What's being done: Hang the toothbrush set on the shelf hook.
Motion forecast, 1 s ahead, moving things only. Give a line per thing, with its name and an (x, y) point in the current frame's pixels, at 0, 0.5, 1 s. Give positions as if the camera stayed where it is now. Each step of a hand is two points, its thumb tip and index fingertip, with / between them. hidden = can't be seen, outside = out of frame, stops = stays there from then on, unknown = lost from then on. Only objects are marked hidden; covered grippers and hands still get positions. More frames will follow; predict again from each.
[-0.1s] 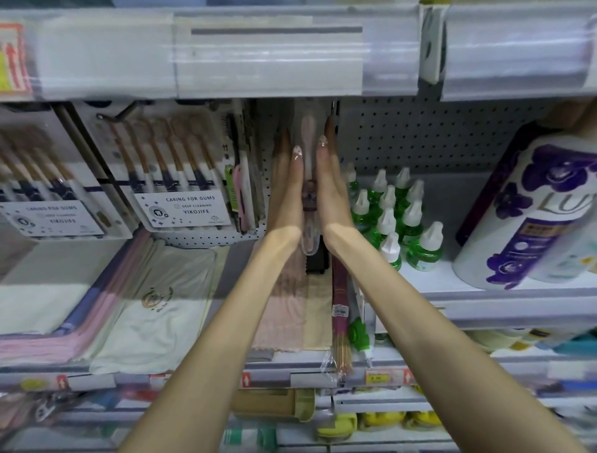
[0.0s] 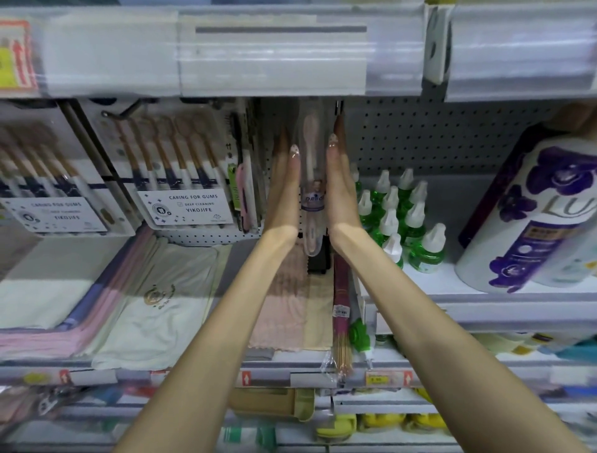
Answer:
left hand: (299, 145)/(284, 143) (293, 127)/(307, 127) (307, 142)/(324, 161)
right hand: (328, 141)/(337, 130) (318, 105)/(307, 122) (324, 127)/(300, 136)

